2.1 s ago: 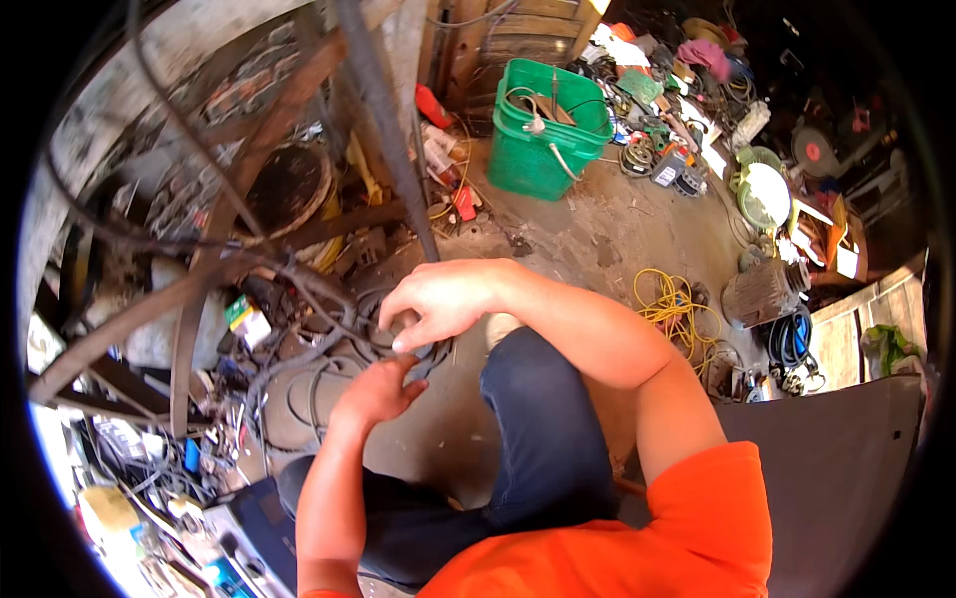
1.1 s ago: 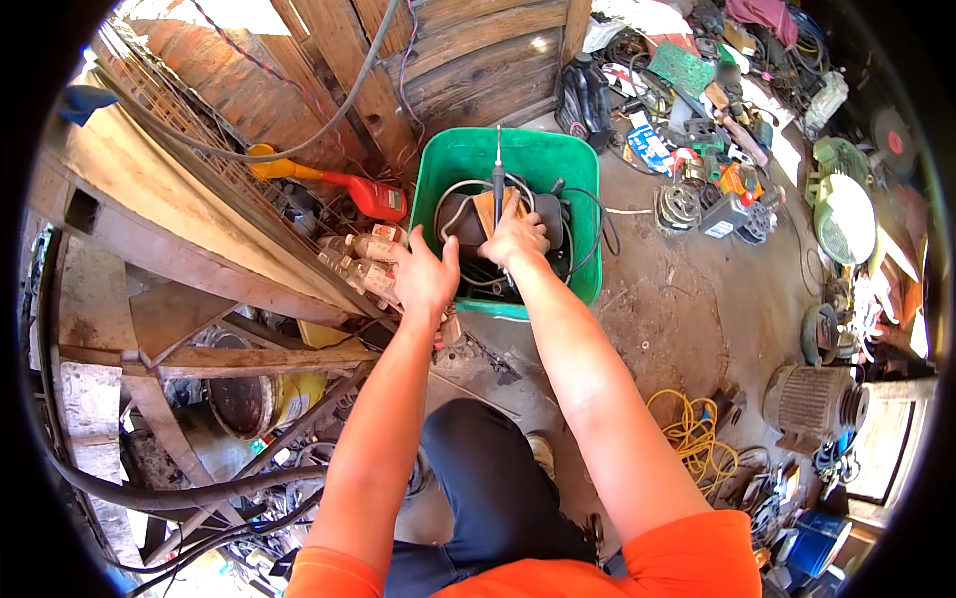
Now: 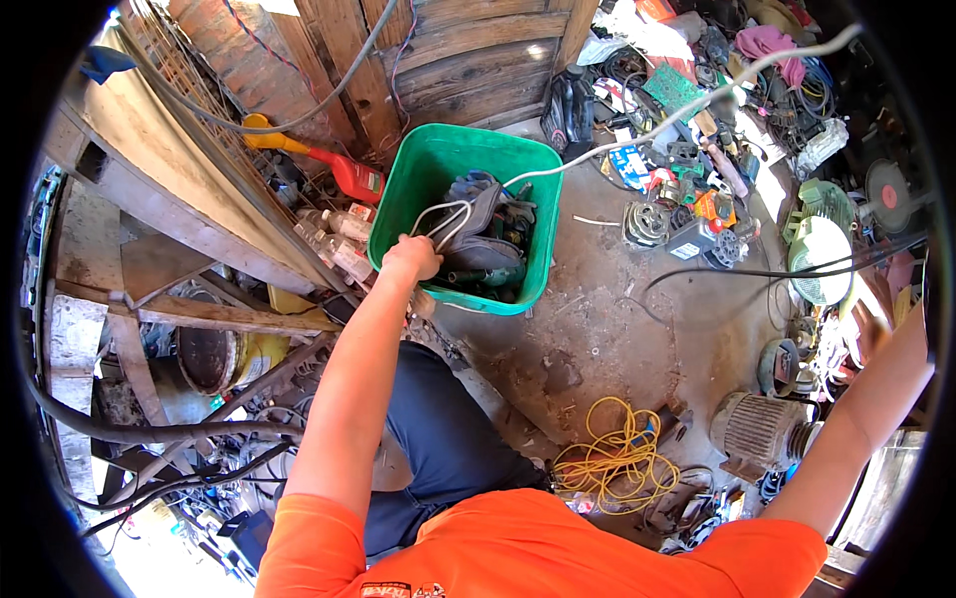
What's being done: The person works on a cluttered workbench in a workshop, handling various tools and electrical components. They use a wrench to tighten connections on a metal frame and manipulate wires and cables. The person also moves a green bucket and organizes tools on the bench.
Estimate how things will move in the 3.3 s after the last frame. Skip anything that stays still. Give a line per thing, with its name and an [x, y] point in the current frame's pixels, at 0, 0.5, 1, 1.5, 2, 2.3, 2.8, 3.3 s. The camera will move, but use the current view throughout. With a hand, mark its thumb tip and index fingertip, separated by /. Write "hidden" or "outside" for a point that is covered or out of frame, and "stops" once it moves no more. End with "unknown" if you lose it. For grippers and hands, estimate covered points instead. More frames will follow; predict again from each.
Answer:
green plastic bucket: [469, 218] [469, 218] [469, 218] [473, 202] [467, 207] [467, 213] [470, 242] [470, 242]
soldering iron with stand and cords: [686, 154] [671, 210] [662, 240] [587, 256] [581, 248] stops
dark grey zip pouch: [481, 247] [481, 247] [481, 247] [481, 247] [467, 233] [459, 236] [489, 213] [662, 306]
left hand: [433, 252]/[421, 247] [590, 71]/[597, 96] [541, 248]/[535, 226] [431, 234]/[423, 239] [426, 229]/[421, 235] [453, 257]/[440, 239] [498, 234]/[511, 157] [575, 305]/[594, 279]

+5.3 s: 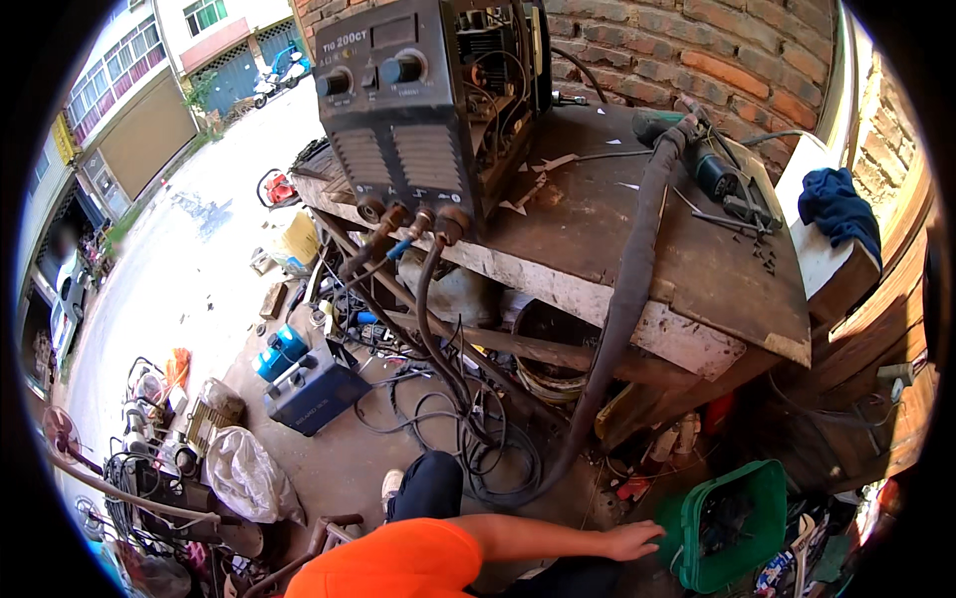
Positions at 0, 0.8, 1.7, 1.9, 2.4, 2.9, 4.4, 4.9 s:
large adjustable wrench: hidden [400, 527] [313, 348] [311, 366] [289, 384] [306, 382] [320, 305] [345, 306]
left hand: [654, 546]/[663, 532] [266, 110]/[288, 109] [343, 14]/[364, 31] [348, 124]/[355, 146] [331, 264]/[333, 275] [294, 223]/[301, 238] [377, 42]/[397, 26] [379, 45]/[390, 41]

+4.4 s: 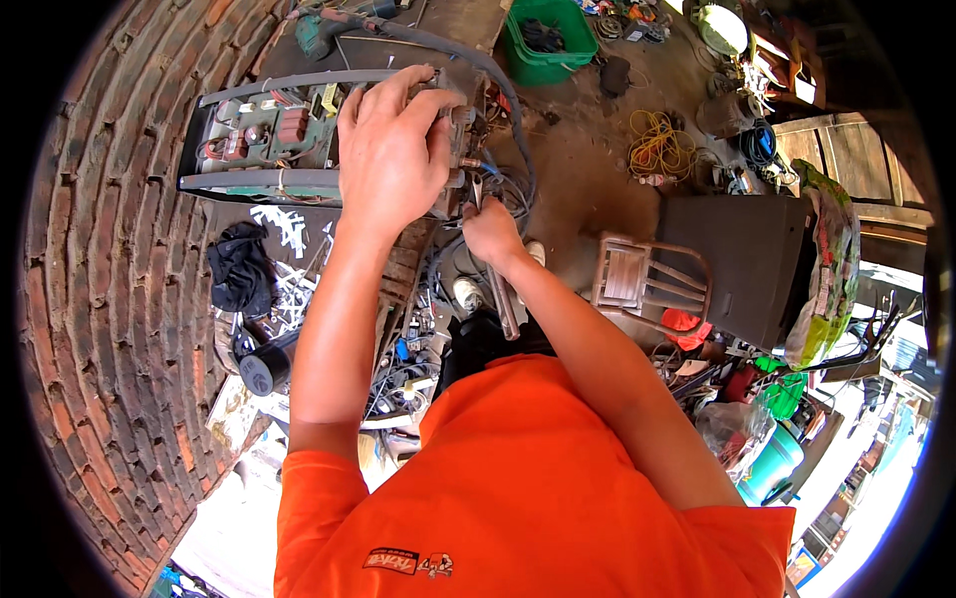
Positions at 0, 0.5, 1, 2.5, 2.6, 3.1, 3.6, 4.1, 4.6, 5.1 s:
large adjustable wrench: [491, 262] [478, 253] [498, 262] [617, 249] [621, 241] [608, 174] [617, 168] [612, 180] [594, 171] [567, 177]
black hose with brass fitting: [478, 202] [478, 202] [478, 202] [516, 201] [517, 197] [487, 192] [478, 197] [491, 200] [499, 193] [504, 196]
left hand: [442, 120]/[450, 97] [434, 125]/[446, 109] [433, 123]/[436, 103] [507, 187]/[501, 178] [505, 184]/[499, 174] [467, 182]/[479, 185] [472, 192]/[479, 182] [515, 201]/[521, 223] [497, 195]/[504, 185] [508, 194]/[512, 186]
right hand: [469, 204]/[479, 210] [464, 223]/[476, 206] [486, 235]/[491, 238] [596, 221]/[604, 233] [600, 214]/[608, 225] [578, 171]/[592, 174] [592, 169]/[601, 174] [584, 179]/[593, 183] [563, 170]/[567, 178] [521, 172]/[527, 187]

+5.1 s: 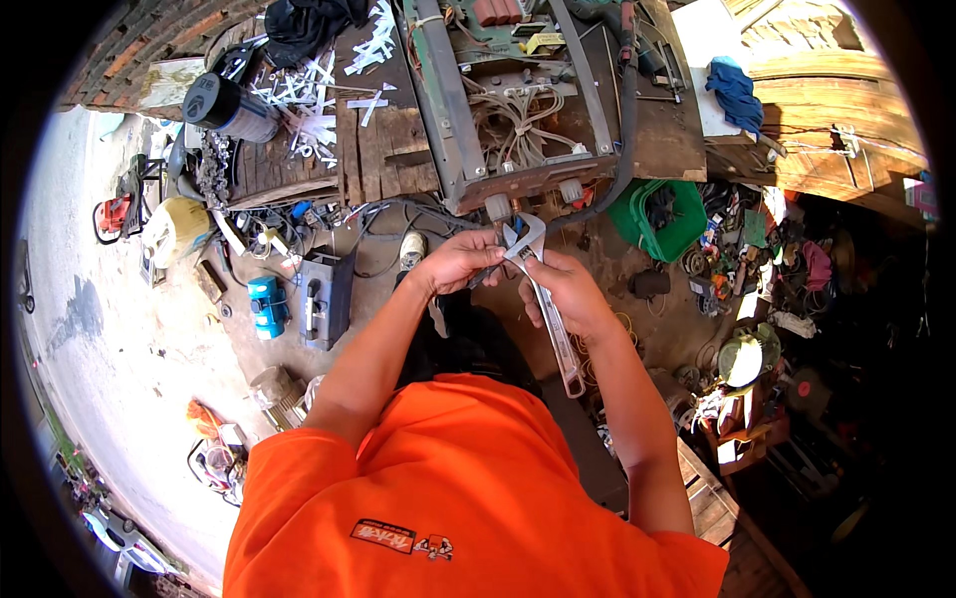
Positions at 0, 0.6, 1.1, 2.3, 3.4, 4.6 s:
large adjustable wrench: [547, 305] [541, 306] [520, 309] [600, 346] [644, 312] [599, 261]
left hand: [503, 253]/[512, 252] [508, 261]/[517, 255] [499, 271]/[510, 258] [479, 214]/[494, 217] [607, 310]/[598, 302] [598, 253]/[602, 263]
right hand: [531, 260]/[519, 271] [519, 245]/[512, 263] [504, 238]/[494, 262] [600, 305]/[576, 318] [640, 332]/[635, 331] [616, 207]/[613, 209]

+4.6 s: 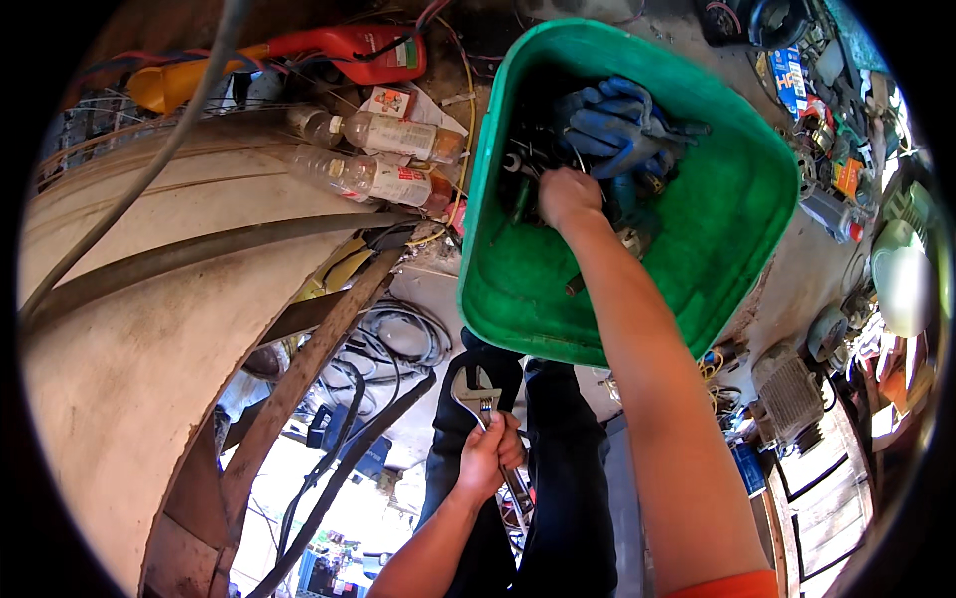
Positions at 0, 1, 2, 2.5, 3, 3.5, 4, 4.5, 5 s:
large adjustable wrench: [496, 437] outside outside outside outside outside outside outside outside
small open-end spanner: [535, 172] outside [253, 580] [253, 573] [254, 576] [254, 573] [264, 578] [264, 574] [270, 548]
left hand: [494, 412]/[513, 426] outside [261, 588]/[255, 583] [264, 580]/[259, 575] [263, 583]/[262, 579] [261, 582]/[270, 576] [266, 584]/[275, 579] [268, 579]/[277, 576] [270, 550]/[284, 553]
right hand: [549, 183]/[548, 185] outside outside outside outside outside outside outside outside

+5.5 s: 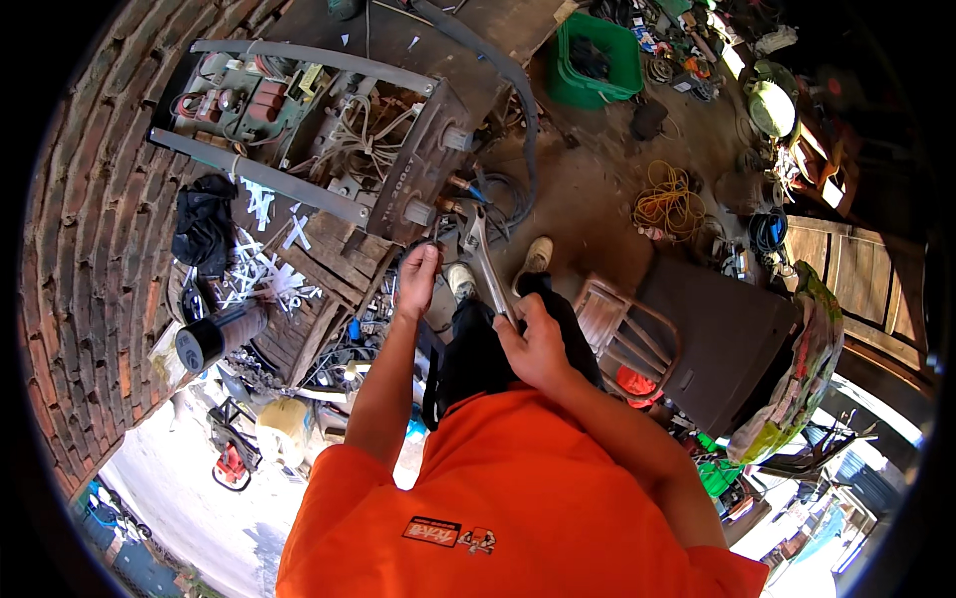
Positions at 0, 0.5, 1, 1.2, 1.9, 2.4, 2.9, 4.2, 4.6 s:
large adjustable wrench: [487, 271] [487, 270] [483, 272] [478, 270] [467, 277] [457, 284] [446, 272] [629, 216] [676, 207]
small open-end spanner: [435, 239] [431, 235] [431, 233] [427, 233] [425, 241] [418, 253] [418, 250] hidden [553, 197]
left hand: [429, 245]/[444, 256] [428, 234]/[439, 243] [425, 228]/[430, 224] [423, 231]/[427, 227] [417, 235]/[426, 235] [416, 235]/[427, 236] [410, 243]/[427, 251] [450, 389]/[451, 399] [554, 207]/[555, 220]
right hand: [500, 319]/[519, 315] [498, 321]/[517, 316] [492, 323]/[510, 319] [490, 329]/[507, 324] [476, 335]/[495, 329] [450, 314]/[467, 305] [435, 283]/[438, 294] [637, 238]/[638, 255] [667, 211]/[671, 217]

